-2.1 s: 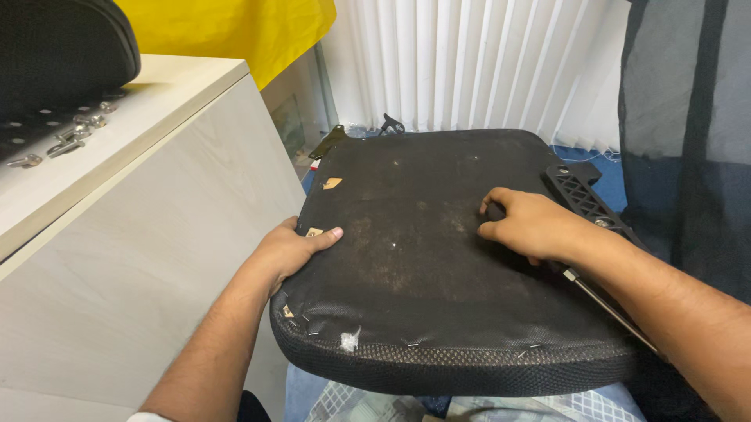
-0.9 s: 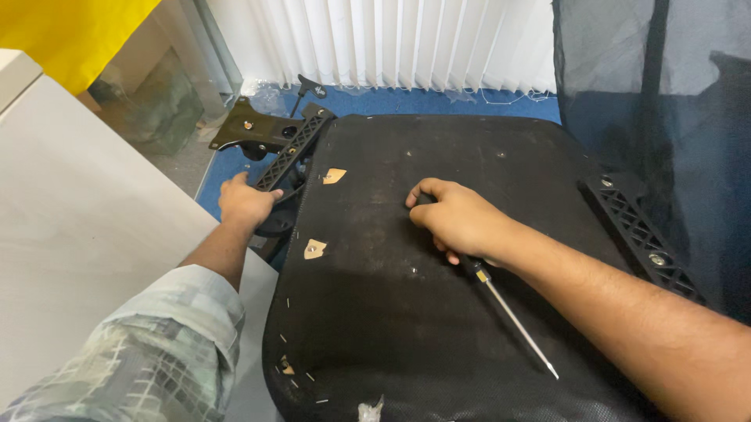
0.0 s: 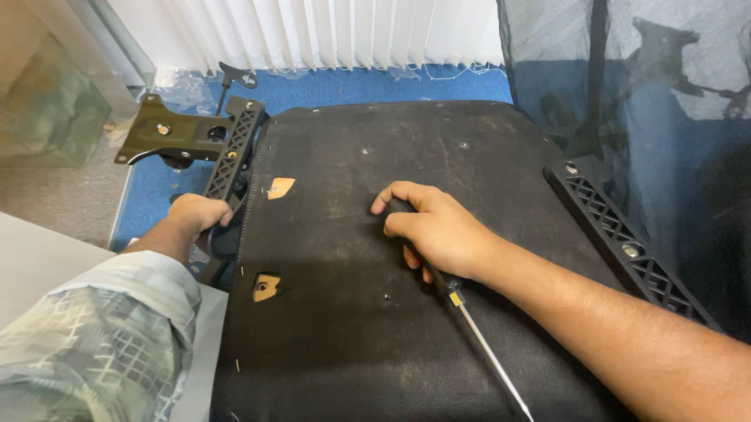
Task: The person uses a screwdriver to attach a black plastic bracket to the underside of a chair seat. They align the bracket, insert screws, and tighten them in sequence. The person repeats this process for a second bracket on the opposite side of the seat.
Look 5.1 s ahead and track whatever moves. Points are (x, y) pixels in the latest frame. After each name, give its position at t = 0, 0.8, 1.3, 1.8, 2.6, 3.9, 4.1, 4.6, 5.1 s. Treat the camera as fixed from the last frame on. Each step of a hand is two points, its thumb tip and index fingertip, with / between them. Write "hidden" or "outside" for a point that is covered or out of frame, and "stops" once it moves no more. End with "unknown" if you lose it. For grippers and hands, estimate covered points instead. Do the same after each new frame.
black-handled screwdriver: (454, 298) (453, 294) (453, 292) (461, 284) (604, 271) hidden hidden (618, 242) hidden
black plastic lattice armrest bracket: (232, 157) (202, 129) (219, 127) (237, 138) (252, 268) (184, 335) (187, 335) (174, 346) (183, 363)
black padded chair seat: (428, 270) (428, 270) (428, 270) (428, 270) (428, 270) (403, 268) (407, 267) (411, 292) (405, 297)
left hand: (225, 219)/(219, 221) (204, 189)/(197, 181) (219, 172)/(212, 175) (219, 200)/(218, 192) (246, 348)/(235, 332) (129, 377)/(179, 373) (149, 370)/(186, 364) (100, 397)/(173, 373) outside
right hand: (391, 228)/(377, 217) (392, 229)/(379, 219) (395, 228)/(381, 220) (407, 220)/(393, 211) (500, 230)/(523, 182) (584, 231)/(580, 277) (581, 233)/(580, 274) (496, 205)/(501, 171) (260, 337)/(180, 286)

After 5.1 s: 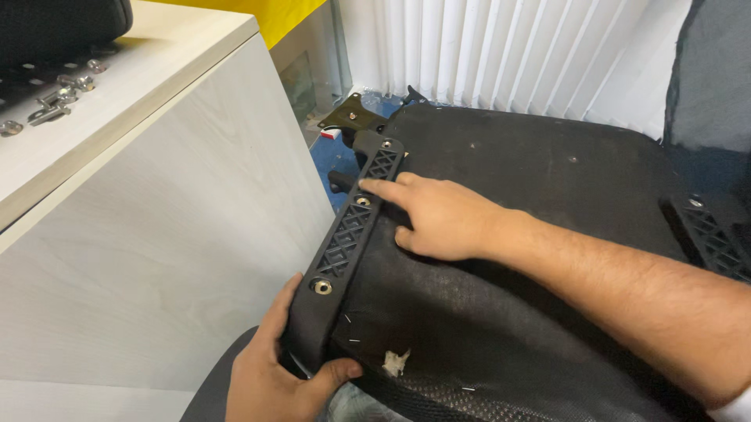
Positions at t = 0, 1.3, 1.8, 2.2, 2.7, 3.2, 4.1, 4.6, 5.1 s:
black plastic lattice armrest bracket: (353, 227) (345, 228) (348, 231) (347, 228) (349, 231) (337, 233) (352, 229) (352, 228) (355, 219)
black padded chair seat: (516, 258) (514, 233) stops
left hand: (362, 366)/(298, 277) (339, 361)/(290, 296) (295, 289)/(312, 284) (282, 292)/(304, 288) (282, 334)/(298, 297) (269, 322)/(283, 293) (290, 357)/(295, 300) (321, 396)/(298, 296) (326, 367)/(298, 284)
right hand: (403, 235)/(364, 181) (373, 256)/(339, 234) (382, 257)/(339, 247) (375, 265)/(339, 244) (371, 265)/(334, 251) (358, 267)/(326, 251) (376, 265)/(338, 241) (374, 263)/(341, 244) (373, 249)/(343, 230)

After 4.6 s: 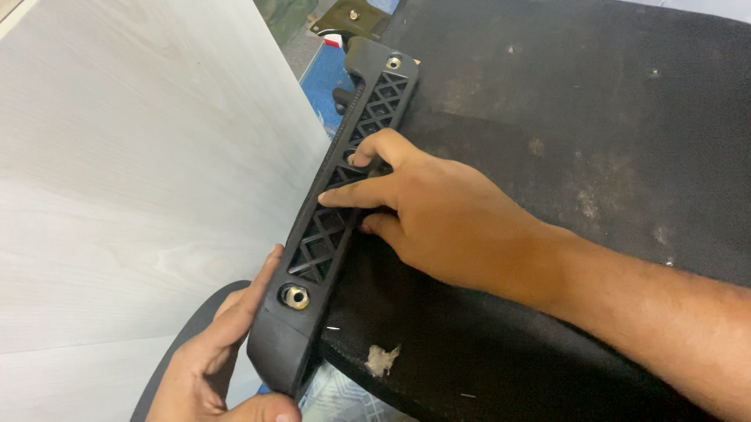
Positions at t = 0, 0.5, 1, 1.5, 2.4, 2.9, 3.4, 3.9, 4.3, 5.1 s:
black-handled screwdriver: hidden hidden hidden (372, 175) (509, 251) (527, 202) (530, 189) (374, 180) hidden hidden
black plastic lattice armrest bracket: (341, 185) (345, 172) (345, 171) (344, 169) (345, 182) (349, 187) (354, 183) (347, 179) (347, 179) (340, 182)
left hand: (299, 396)/(279, 265) (306, 361)/(279, 250) (304, 349)/(276, 248) (302, 351)/(275, 250) (328, 203)/(349, 227) (337, 208)/(347, 228) (341, 206)/(354, 229) (345, 197)/(363, 227) (340, 187)/(351, 228) outside
right hand: (369, 231)/(326, 206) (369, 212)/(330, 188) (366, 211)/(330, 188) (362, 220)/(327, 194) (379, 201)/(362, 124) (413, 133)/(437, 72) (392, 116)/(389, 52) (361, 196)/(355, 168) (357, 197)/(351, 168) (348, 204)/(351, 161)

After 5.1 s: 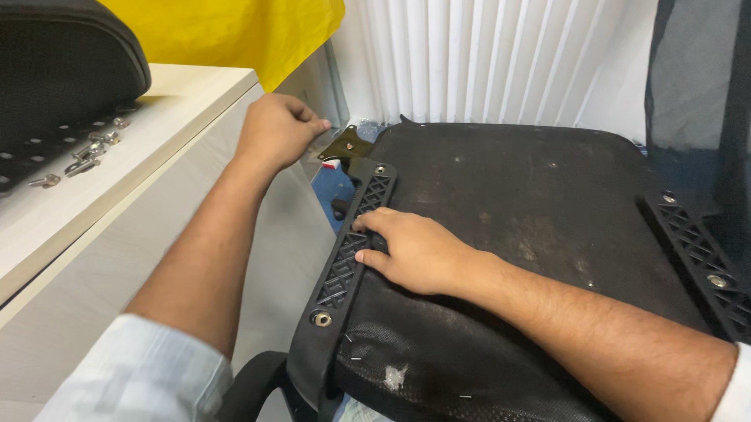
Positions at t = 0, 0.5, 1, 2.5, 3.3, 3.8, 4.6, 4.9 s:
black-handled screwdriver: hidden hidden hidden hidden hidden hidden (430, 248) (397, 222)
black plastic lattice armrest bracket: (352, 244) (343, 248) (344, 247) (339, 250) (340, 249) (337, 250) (343, 247) (346, 249)
silver screw: hidden hidden hidden (299, 314) (304, 325) stops
left hand: (325, 125)/(311, 127) (149, 115)/(140, 113) (129, 136)/(115, 136) (303, 307)/(310, 308) (312, 315)/(311, 314) (313, 309)/(309, 292) (340, 270)/(357, 284) (342, 270)/(357, 281)
right hand: (359, 258)/(359, 229) (352, 258)/(358, 234) (353, 259)/(359, 235) (351, 260)/(351, 229) (351, 258)/(352, 227) (350, 258)/(354, 233) (374, 218)/(352, 191) (341, 131)/(337, 126)

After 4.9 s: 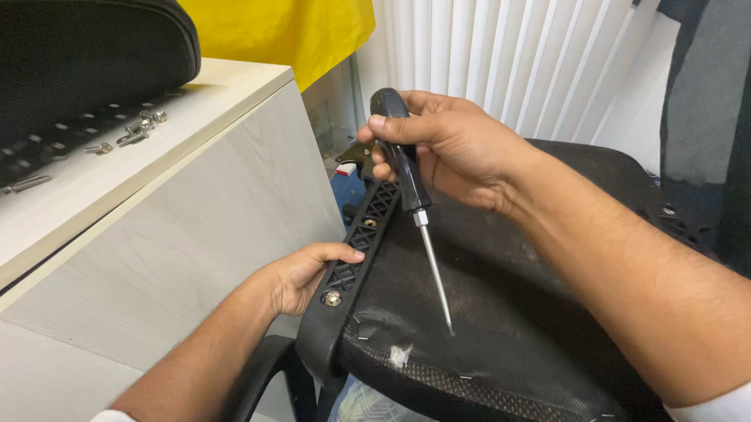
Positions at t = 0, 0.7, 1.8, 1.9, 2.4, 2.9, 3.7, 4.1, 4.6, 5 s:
black-handled screwdriver: (417, 206) (353, 176) (337, 178) (338, 177) (334, 178) (332, 162) (337, 175) (344, 178) (323, 182) (334, 176)
left hand: (357, 257)/(369, 271) (358, 239)/(368, 256) stops
right hand: (375, 119)/(371, 118) (360, 83)/(354, 75) (348, 98)/(325, 68) (347, 99)/(325, 68) (342, 102)/(320, 62) (338, 90)/(327, 8) (344, 103)/(333, 28) (311, 120)/(314, 19) (266, 110)/(278, 51) (301, 82)/(308, 33)

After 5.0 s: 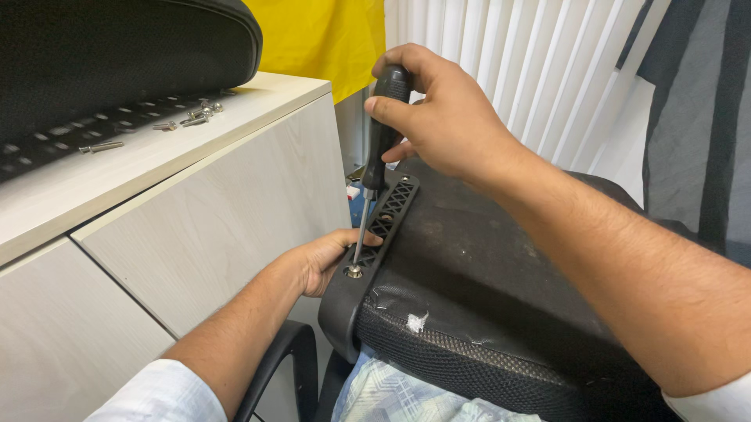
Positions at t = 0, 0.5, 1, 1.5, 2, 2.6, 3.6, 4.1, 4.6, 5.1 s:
black-handled screwdriver: (374, 173) (375, 173) (385, 173) (394, 178) (380, 169) (410, 155) (415, 168) (403, 169) (394, 169) (390, 170)
left hand: (379, 241)/(382, 259) (376, 240)/(381, 258) (376, 239)/(380, 259) (376, 240)/(380, 259) (377, 236)/(382, 255) (348, 233)/(357, 233) (382, 280)/(353, 271) (372, 270)/(357, 274) (369, 269)/(353, 268) (369, 280)/(351, 272)
right hand: (361, 96)/(367, 62) (359, 110)/(359, 68) (376, 94)/(373, 73) (395, 101)/(402, 101) (392, 111)/(394, 101) (445, 77)/(451, 84) (443, 90)/(447, 99) (416, 97)/(427, 100) (398, 96)/(410, 94) (395, 94)/(406, 90)

